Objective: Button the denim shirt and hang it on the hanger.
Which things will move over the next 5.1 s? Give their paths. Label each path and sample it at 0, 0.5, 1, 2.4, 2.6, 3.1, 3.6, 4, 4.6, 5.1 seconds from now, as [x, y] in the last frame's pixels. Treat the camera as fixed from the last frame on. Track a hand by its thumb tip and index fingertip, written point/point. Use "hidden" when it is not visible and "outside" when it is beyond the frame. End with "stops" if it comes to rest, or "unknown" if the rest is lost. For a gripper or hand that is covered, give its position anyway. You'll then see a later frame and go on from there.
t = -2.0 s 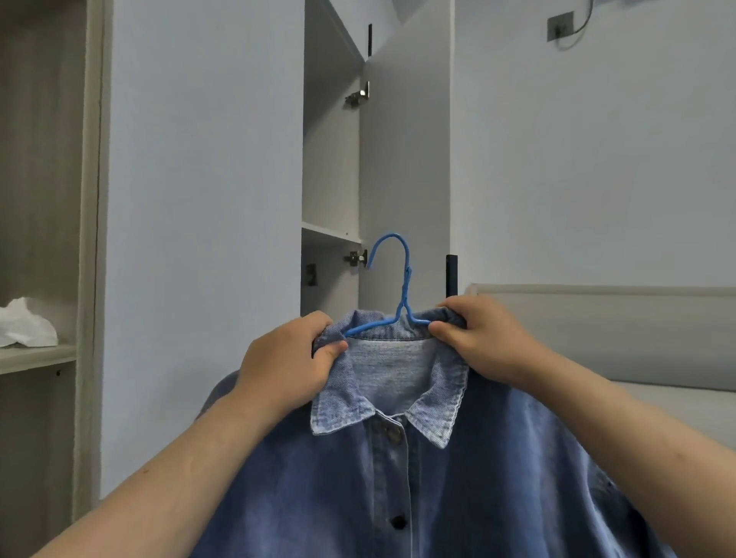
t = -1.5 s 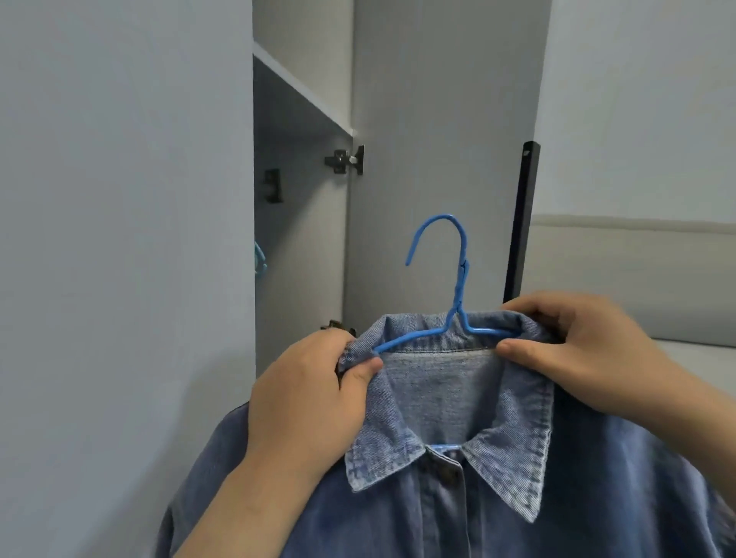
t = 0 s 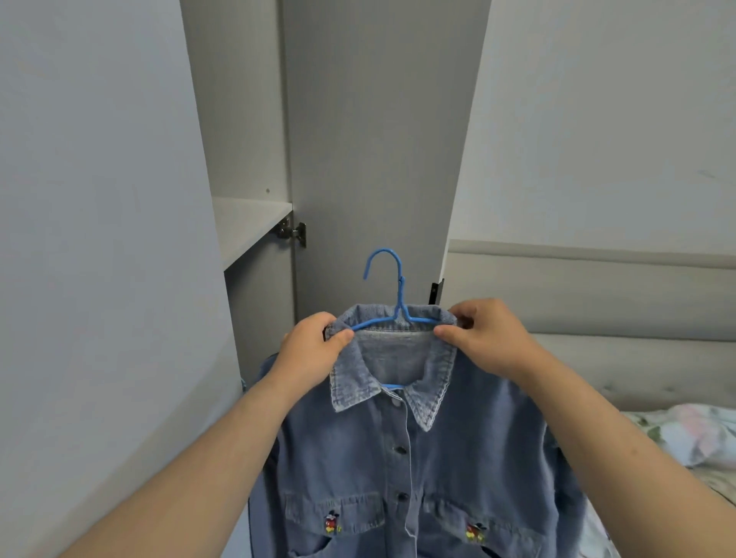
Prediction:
blue denim shirt: [408, 466] [413, 426] [369, 402] [259, 369] [256, 368] [239, 358] [246, 373] [238, 374] [257, 370] [238, 367]
blue wire hanger: [399, 313] [399, 301] [343, 312] [242, 281] [237, 280] [217, 270] [216, 285] stops
left hand: [348, 327]/[340, 339] [353, 315]/[351, 320] [314, 313]/[308, 321] [196, 285]/[152, 279] [203, 279]/[159, 278] [201, 283]/[167, 274] [195, 286]/[161, 278] [196, 285]/[154, 271] [232, 290]/[195, 273] [301, 362]/[287, 343]
right hand: [436, 327]/[450, 338] [427, 323]/[439, 324] [366, 324]/[374, 325] [261, 289]/[279, 287] [255, 287]/[276, 285] [234, 277]/[253, 278] [234, 292]/[251, 290] [253, 307]/[260, 311] [288, 312]/[284, 314] [333, 351]/[324, 340]

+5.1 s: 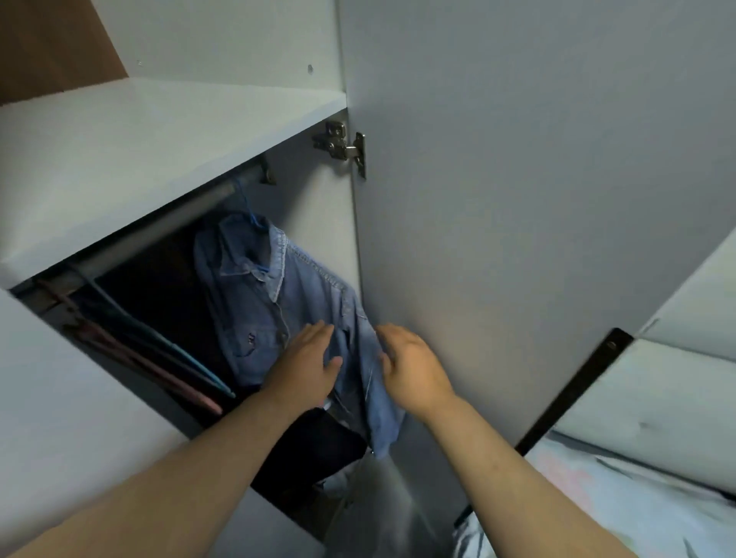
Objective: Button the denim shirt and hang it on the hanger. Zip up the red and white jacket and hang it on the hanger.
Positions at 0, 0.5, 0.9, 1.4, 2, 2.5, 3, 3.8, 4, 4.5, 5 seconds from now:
left hand: [337, 357]/[326, 322] [387, 462]/[391, 418] [432, 557]/[444, 496] outside/[557, 525] outside outside unknown
right hand: [384, 357]/[376, 333] [449, 492]/[453, 449] outside outside outside unknown

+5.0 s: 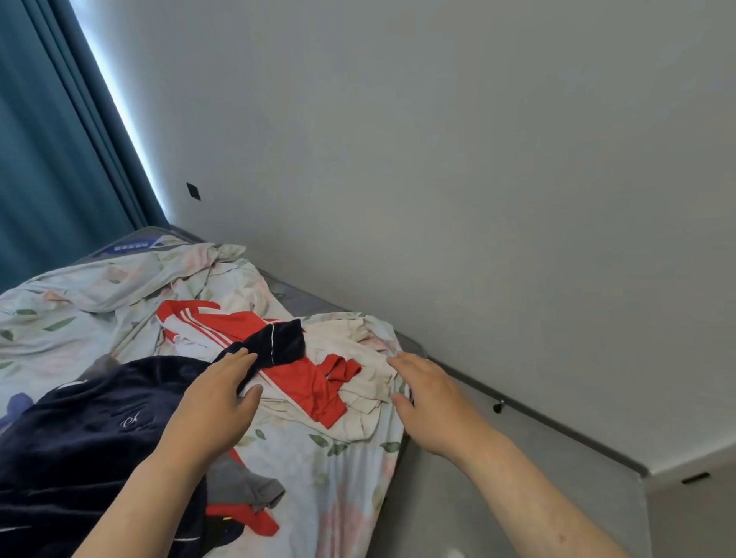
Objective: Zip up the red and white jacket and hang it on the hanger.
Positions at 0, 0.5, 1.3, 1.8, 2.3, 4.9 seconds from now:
red and white jacket: [276, 366] [276, 366] [276, 366] [276, 366] [276, 366] [323, 378]
left hand: [257, 385]/[251, 350] [338, 333]/[327, 309] [299, 318]/[278, 304] [267, 337]/[245, 331] [273, 356]/[260, 352] [332, 402]/[321, 413]
right hand: [392, 389]/[387, 350] [450, 325]/[436, 302] [392, 275]/[376, 261] [334, 286]/[317, 276] [293, 332]/[282, 327] [354, 348]/[356, 346]

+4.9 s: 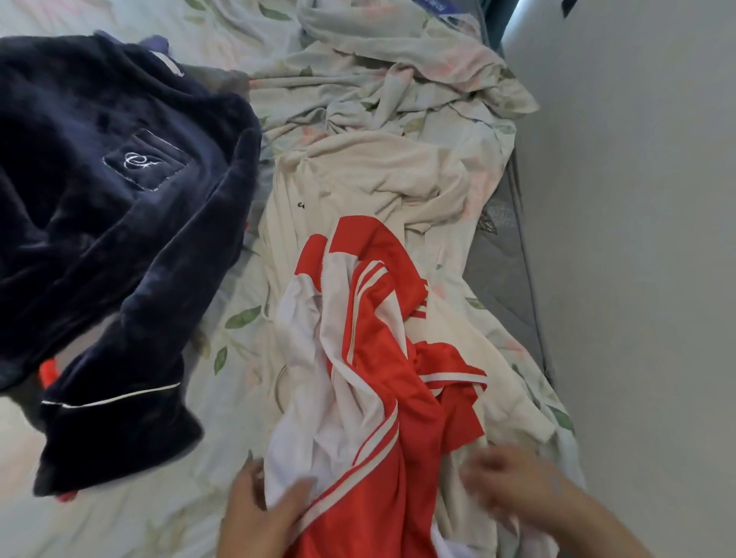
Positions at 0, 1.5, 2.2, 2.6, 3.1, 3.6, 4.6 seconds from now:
red and white jacket: [368, 414] outside hidden hidden hidden hidden hidden

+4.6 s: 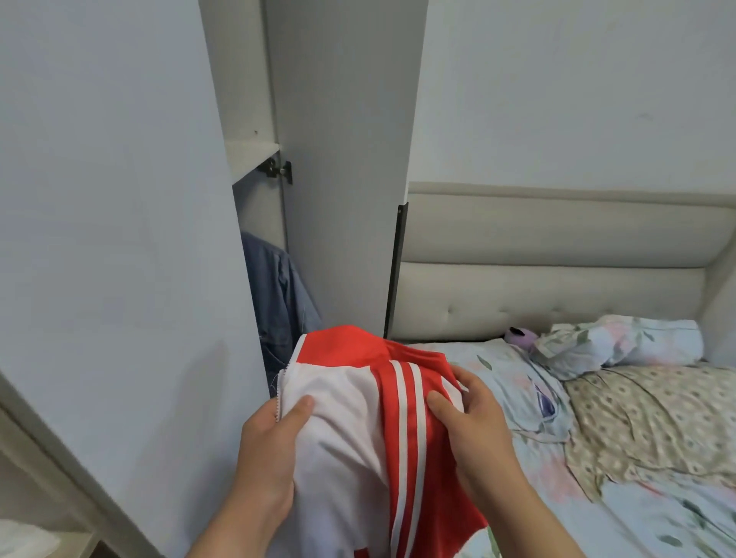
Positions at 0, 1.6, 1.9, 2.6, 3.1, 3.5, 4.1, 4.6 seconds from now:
red and white jacket: [374, 443] [306, 326] [301, 336] [304, 340] [302, 329] [303, 324] [316, 327] [331, 378]
teal plastic hanger: hidden [221, 280] [221, 280] [211, 282] [212, 257] [227, 240] [299, 271] [322, 304]
left hand: [314, 397]/[314, 409] [281, 311]/[285, 314] [283, 314]/[286, 319] [276, 315]/[273, 324] [277, 311]/[280, 316] [278, 311]/[282, 313] [305, 299]/[310, 302] [333, 344]/[341, 342]
right hand: [430, 398]/[436, 367] [312, 287]/[314, 285] [244, 276]/[252, 285] [227, 286]/[229, 291] [236, 263]/[242, 266] [266, 254]/[253, 248] [329, 318]/[312, 290] [347, 356]/[340, 351]

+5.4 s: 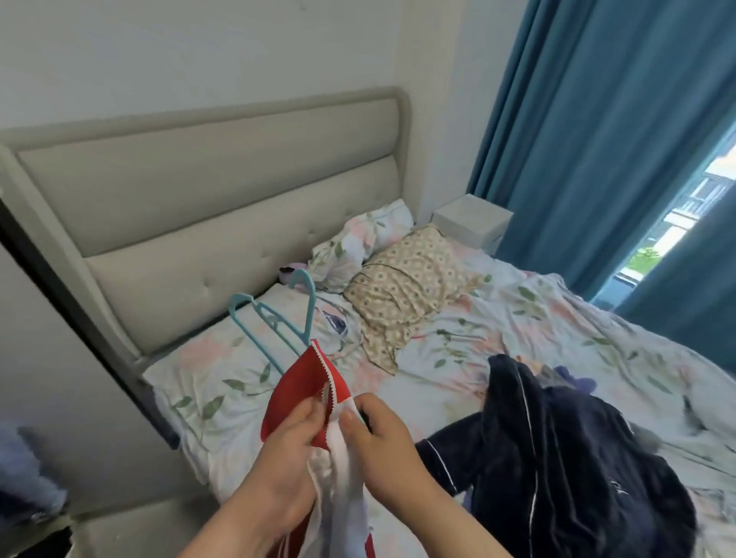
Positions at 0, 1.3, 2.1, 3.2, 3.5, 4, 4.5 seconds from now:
red and white jacket: [322, 449] [351, 220] [416, 361] [404, 390] [410, 391] [405, 404] [393, 390]
teal plastic hanger: [287, 328] [483, 143] [471, 349] [431, 375] [422, 372] [421, 376] [412, 370]
left hand: [325, 404]/[346, 404] [303, 88]/[313, 91] [392, 299]/[393, 305] [384, 319]/[390, 323] [407, 347]/[409, 346] [407, 396]/[419, 395] [391, 397]/[399, 396]
right hand: [343, 412]/[346, 427] [556, 222]/[530, 222] [487, 390]/[477, 390] [469, 394]/[463, 399] [457, 384]/[453, 391] [484, 404]/[481, 411] [437, 369]/[435, 373]

